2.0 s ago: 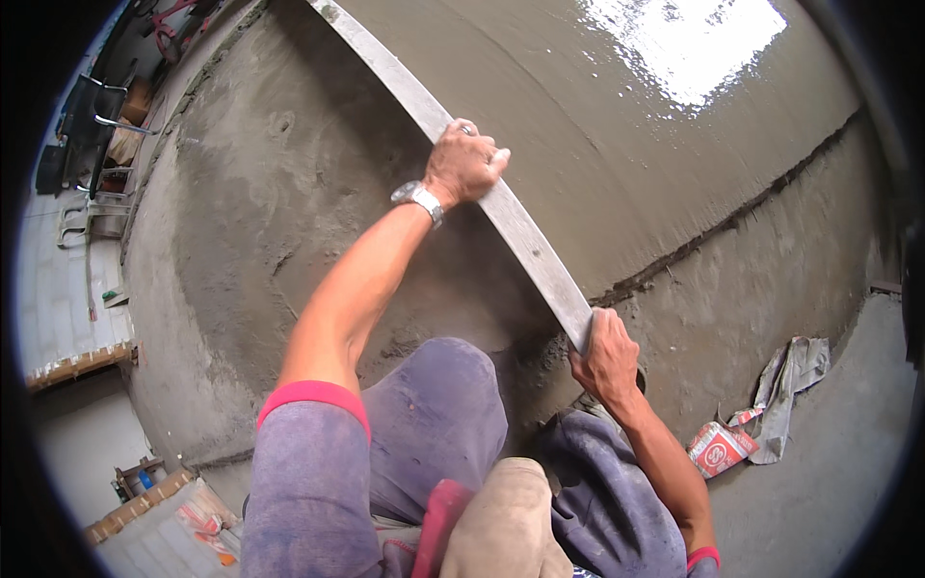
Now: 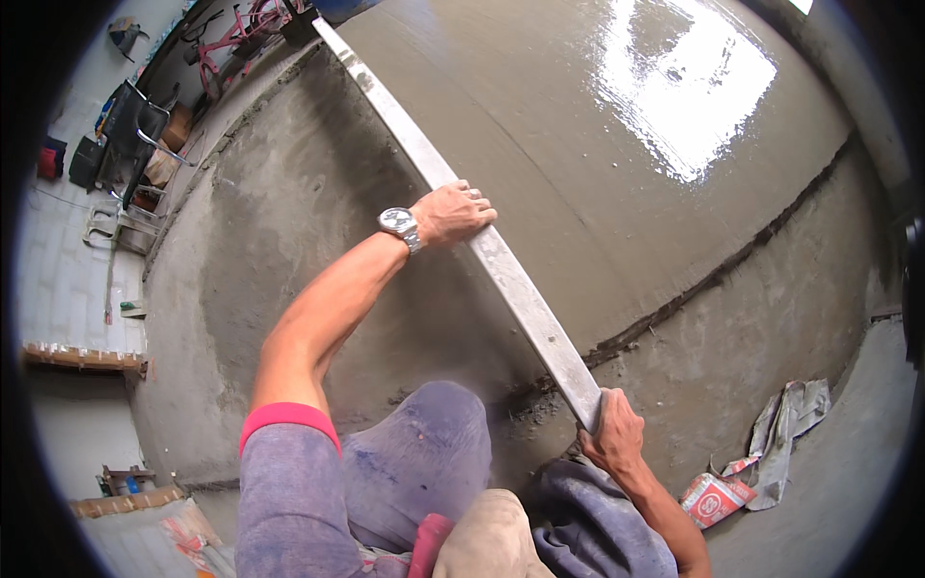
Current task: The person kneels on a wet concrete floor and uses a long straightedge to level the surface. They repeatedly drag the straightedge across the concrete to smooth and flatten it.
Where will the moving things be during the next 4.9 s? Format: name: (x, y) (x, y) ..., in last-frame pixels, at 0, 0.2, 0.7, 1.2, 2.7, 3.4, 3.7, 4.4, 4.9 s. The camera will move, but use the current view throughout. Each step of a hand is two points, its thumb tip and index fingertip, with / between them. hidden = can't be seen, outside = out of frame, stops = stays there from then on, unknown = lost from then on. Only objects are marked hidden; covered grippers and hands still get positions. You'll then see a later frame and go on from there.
long aluminum straightedge: (439, 176) (475, 137) (566, 113) (608, 120) (563, 81) (626, 51) (637, 61) (642, 66) (660, 87)
left hand: (471, 223)/(478, 219) (503, 186)/(515, 181) (584, 143)/(591, 141) (573, 176)/(588, 142) (405, 510)/(377, 488) (405, 496)/(379, 477) (403, 493)/(376, 474) (432, 452)/(399, 420) (455, 413)/(428, 381)
right hand: (584, 429)/(600, 394) (618, 395)/(635, 361) (682, 342)/(698, 306) (726, 319)/(736, 285) (647, 171)/(651, 168) (668, 116)/(684, 112) (685, 134)/(695, 131) (704, 157)/(714, 146) (707, 157)/(724, 141)

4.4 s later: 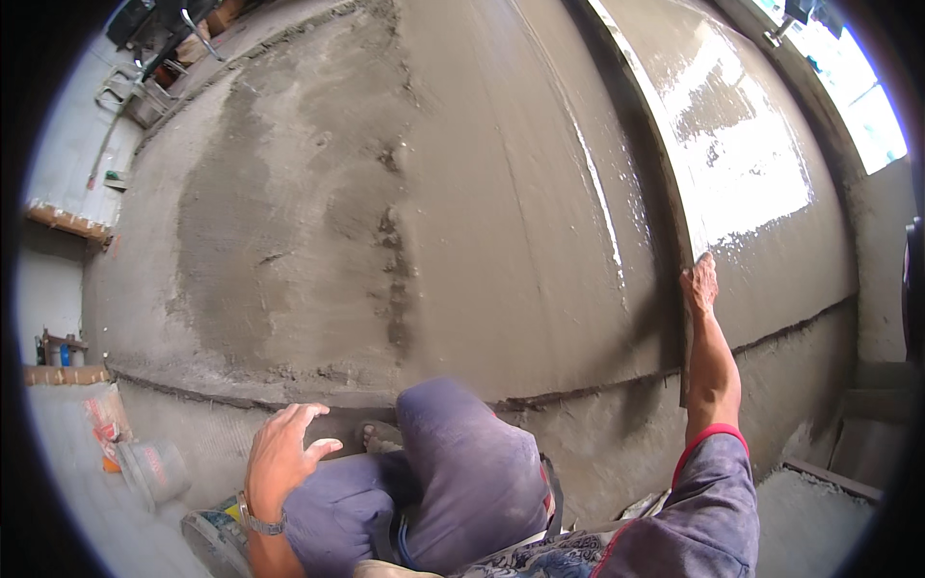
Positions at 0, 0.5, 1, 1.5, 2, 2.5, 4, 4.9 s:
long aluminum straightedge: (673, 156) (671, 176) (672, 176) (671, 198) (677, 174) (665, 167) (664, 159) (707, 262)
left hand: (338, 447)/(320, 413) (364, 424)/(352, 389) (385, 485)/(357, 446) (431, 514)/(402, 485) (440, 501)/(411, 477) (451, 502)/(422, 478) (467, 492)/(442, 463) (471, 494)/(447, 462)
right hand: (687, 265)/(702, 258) (689, 267)/(713, 258) (684, 263)/(708, 253) (669, 258)/(687, 248) (668, 248)/(690, 230) (664, 248)/(682, 231) (663, 230)/(684, 202) (696, 407)/(688, 394)

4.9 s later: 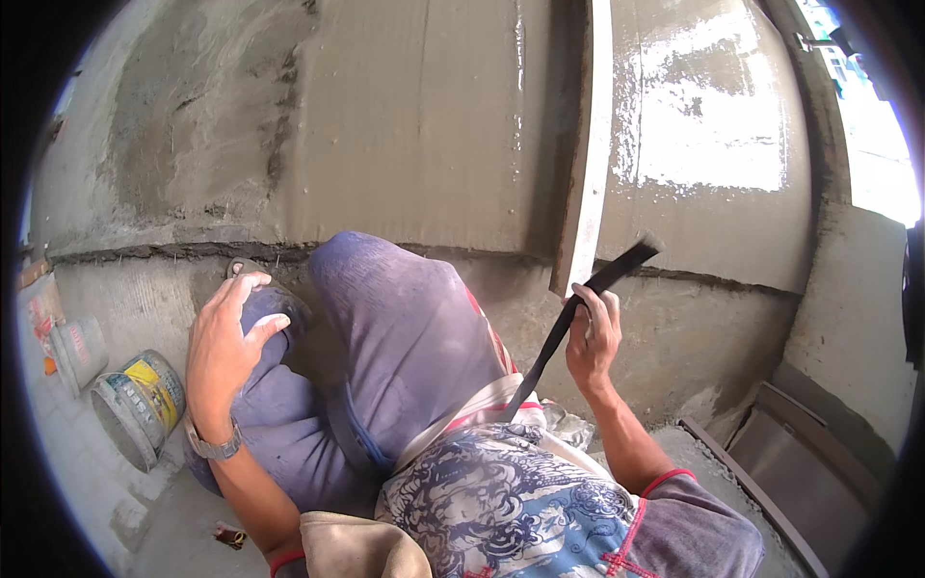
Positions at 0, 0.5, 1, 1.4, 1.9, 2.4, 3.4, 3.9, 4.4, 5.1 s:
long aluminum straightedge: (597, 87) (597, 87) (597, 87) (597, 87) (597, 87) (597, 87) (597, 87) (597, 87) (597, 87) (605, 67)
left hand: (276, 323)/(258, 281) (273, 309)/(258, 269) (281, 318)/(264, 278) (327, 394)/(315, 366) (419, 427)/(418, 412) (459, 458)/(466, 447) (462, 429)/(459, 425) (466, 440)/(460, 441) (466, 446)/(466, 438) (275, 355)/(261, 320)
right hand: (579, 308)/(570, 287) (580, 312)/(579, 294) (561, 300)/(557, 271) (499, 304)/(486, 247) (486, 361)/(461, 328) (496, 413)/(477, 399) (492, 435)/(480, 421) (484, 424)/(477, 409) (484, 434)/(481, 415) (583, 160)/(622, 147)

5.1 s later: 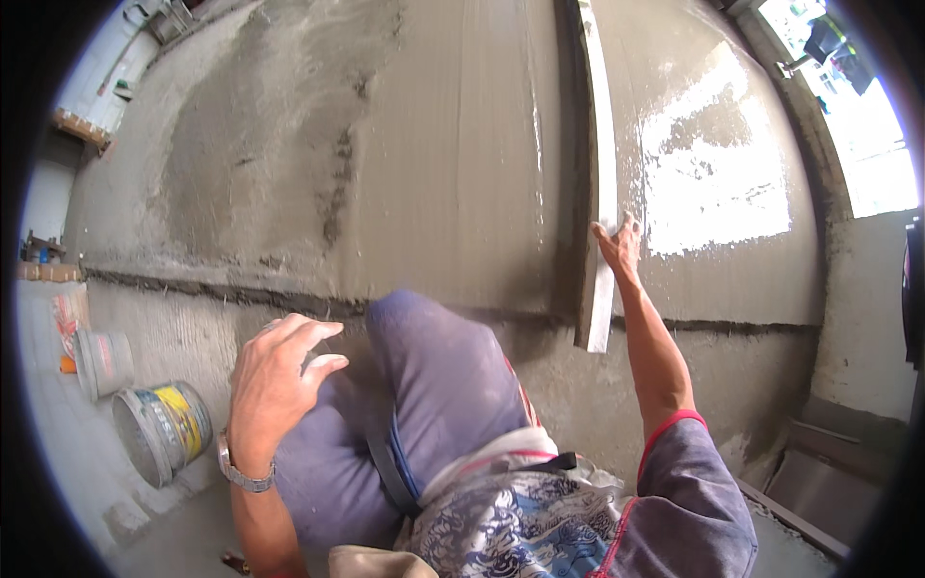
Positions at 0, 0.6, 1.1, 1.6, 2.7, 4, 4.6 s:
long aluminum straightedge: (603, 144) (598, 118) (599, 114) (589, 116) (586, 123) (574, 116) (569, 109)
left hand: (342, 363)/(335, 333) (314, 373)/(298, 337) (328, 382)/(309, 342) (330, 378)/(310, 341) (337, 375)/(319, 334) stops
right hand: (595, 229)/(628, 213) (587, 192)/(617, 179) (590, 188)/(616, 173) (585, 192)/(609, 178) (577, 195)/(603, 177) (568, 192)/(598, 172) (565, 188)/(594, 165)

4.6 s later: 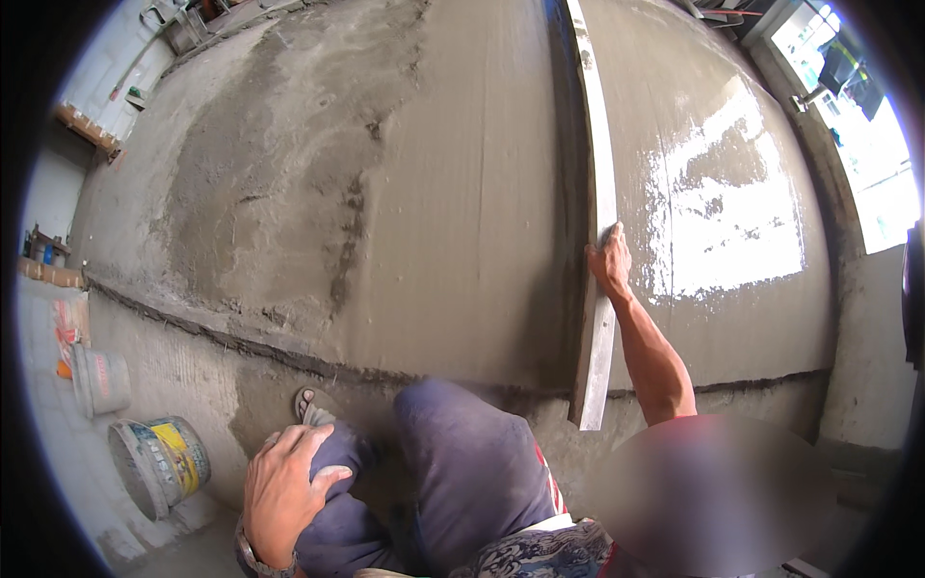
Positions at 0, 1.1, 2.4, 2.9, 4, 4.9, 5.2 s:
long aluminum straightedge: (603, 166) (593, 169) (582, 161) (586, 165) (569, 165) (561, 168) (559, 162)
right hand: (592, 250)/(622, 224) (582, 252)/(613, 228) (573, 249)/(603, 222) (573, 254)/(602, 228) (560, 250)/(589, 223) (552, 249)/(585, 224) (549, 246)/(582, 220)

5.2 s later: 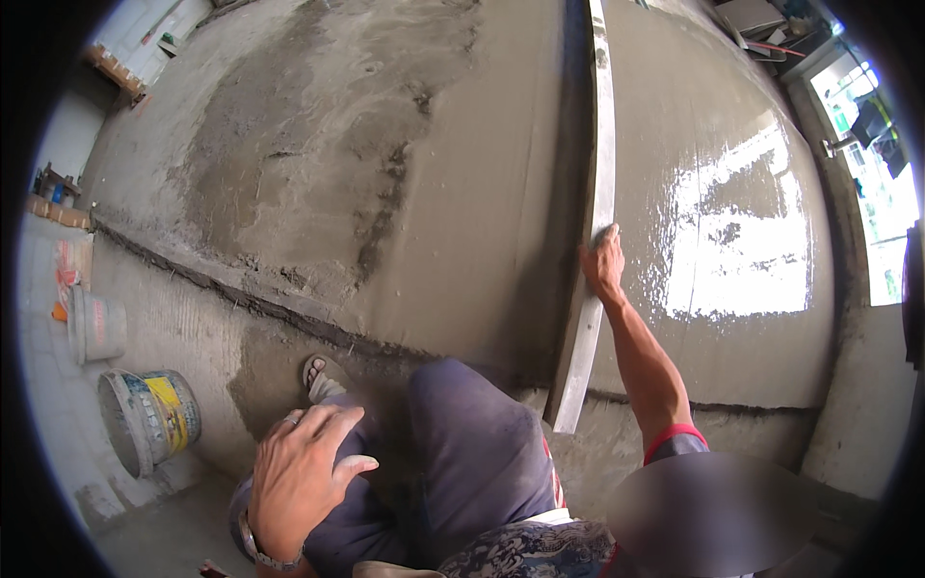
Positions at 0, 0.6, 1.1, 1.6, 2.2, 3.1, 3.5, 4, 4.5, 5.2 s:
long aluminum straightedge: (604, 166) (599, 162) (601, 160) (589, 160) (586, 158) (583, 153) (574, 159) (572, 157) (562, 151) (555, 149)
left hand: (373, 463)/(353, 414) (368, 460)/(347, 411) (366, 457)/(347, 409) (365, 461)/(346, 414) (364, 463)/(344, 414) (369, 466)/(351, 416) (367, 468)/(348, 417) (363, 472)/(341, 422) (373, 480)/(353, 425) (379, 492)/(360, 435)
right hand: (583, 246)/(617, 226) (580, 244)/(613, 222) (576, 240)/(610, 220) (569, 245)/(603, 223) (566, 243)/(598, 221) (564, 236)/(595, 211) (557, 239)/(588, 215) (551, 236)/(585, 211) (546, 236)/(578, 212) (538, 229)/(570, 203)

